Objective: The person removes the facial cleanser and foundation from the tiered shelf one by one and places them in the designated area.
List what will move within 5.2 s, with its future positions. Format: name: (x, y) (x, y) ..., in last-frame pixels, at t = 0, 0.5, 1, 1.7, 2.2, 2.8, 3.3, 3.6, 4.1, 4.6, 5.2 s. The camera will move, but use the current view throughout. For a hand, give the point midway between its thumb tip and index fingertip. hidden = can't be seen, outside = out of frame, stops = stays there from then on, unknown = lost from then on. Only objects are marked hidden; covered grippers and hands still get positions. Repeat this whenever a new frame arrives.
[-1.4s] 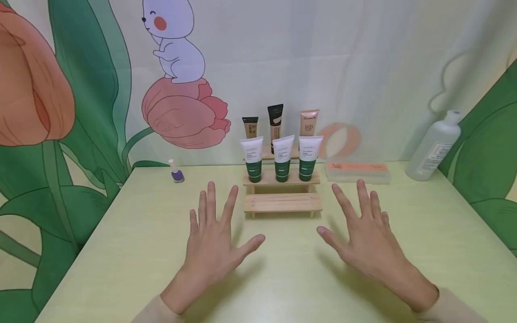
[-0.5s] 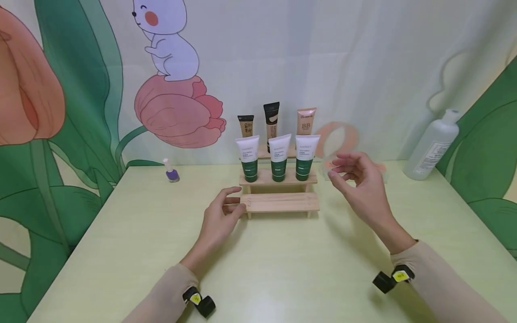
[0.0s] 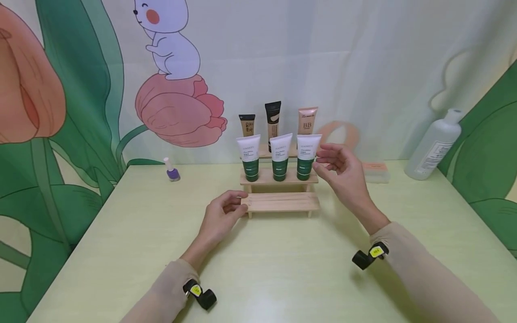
white and green cleanser tube: (306, 156) (306, 157) (309, 156) (351, 145) (403, 144) (443, 153) (448, 179) (449, 193) (439, 201) (432, 204) (435, 206)
right hand: (313, 156) (303, 158) (304, 157) (342, 148) (389, 147) (424, 156) (431, 180) (434, 190) (424, 198) (419, 199) (424, 198)

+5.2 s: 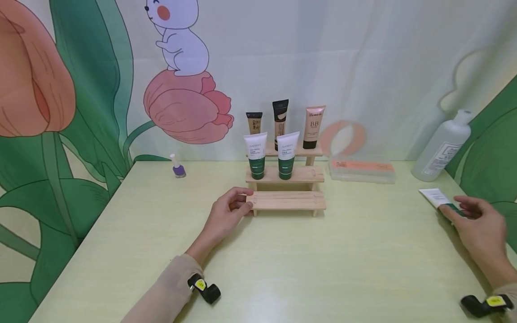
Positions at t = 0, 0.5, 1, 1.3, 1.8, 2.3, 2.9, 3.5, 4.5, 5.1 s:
white and green cleanser tube: (286, 156) (286, 156) (286, 156) (286, 156) (286, 156) (286, 156) (286, 156) (288, 155) (304, 148) (353, 139)
right hand: (431, 199) (435, 182) (409, 163) (390, 154) (348, 149) (318, 152) (294, 154) (285, 155) (300, 149) (345, 140)

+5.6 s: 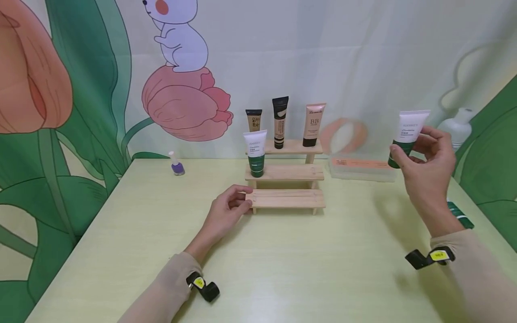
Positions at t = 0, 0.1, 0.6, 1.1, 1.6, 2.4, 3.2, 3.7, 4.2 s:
white and green cleanser tube: (406, 138) (414, 141) (424, 161) (423, 183) (411, 198) (400, 206) stops
right hand: (394, 139) (400, 142) (410, 160) (409, 179) (399, 193) (388, 199) (399, 191) (401, 170) (375, 156)

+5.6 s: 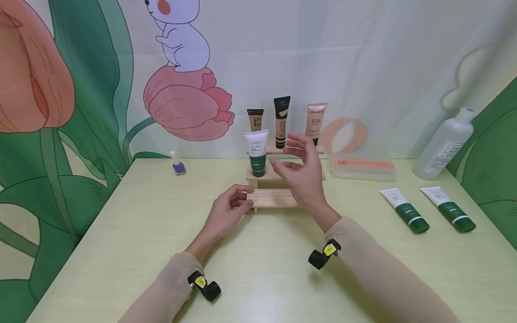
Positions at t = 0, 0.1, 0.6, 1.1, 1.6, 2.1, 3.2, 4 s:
white and green cleanser tube: (257, 153) (257, 153) (257, 153) (257, 153) (263, 151) (301, 140) (372, 158) (363, 194)
right hand: (279, 149) (275, 149) (262, 150) (259, 152) (263, 150) (298, 142) (364, 156) (357, 188)

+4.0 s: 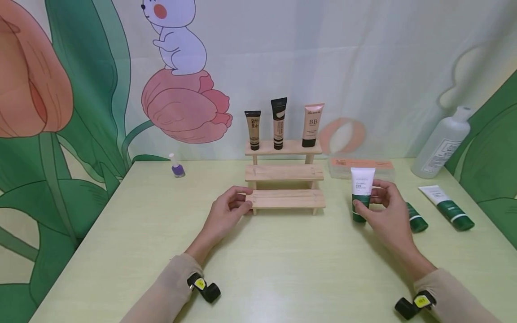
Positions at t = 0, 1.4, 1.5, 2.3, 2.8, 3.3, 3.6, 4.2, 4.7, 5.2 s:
white and green cleanser tube: (361, 194) (357, 206) stops
right hand: (355, 188) (351, 194) (351, 194) (364, 161) (337, 141) (315, 128) (310, 125) (308, 126) (308, 127) (304, 133)

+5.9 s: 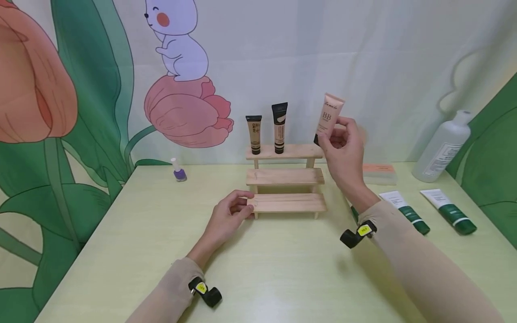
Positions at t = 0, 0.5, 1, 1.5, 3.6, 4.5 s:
pink BB cream tube: (327, 119) (357, 127) (407, 141) (473, 161) hidden (487, 270)
right hand: (320, 129) (347, 135) (395, 143) (455, 159) unknown

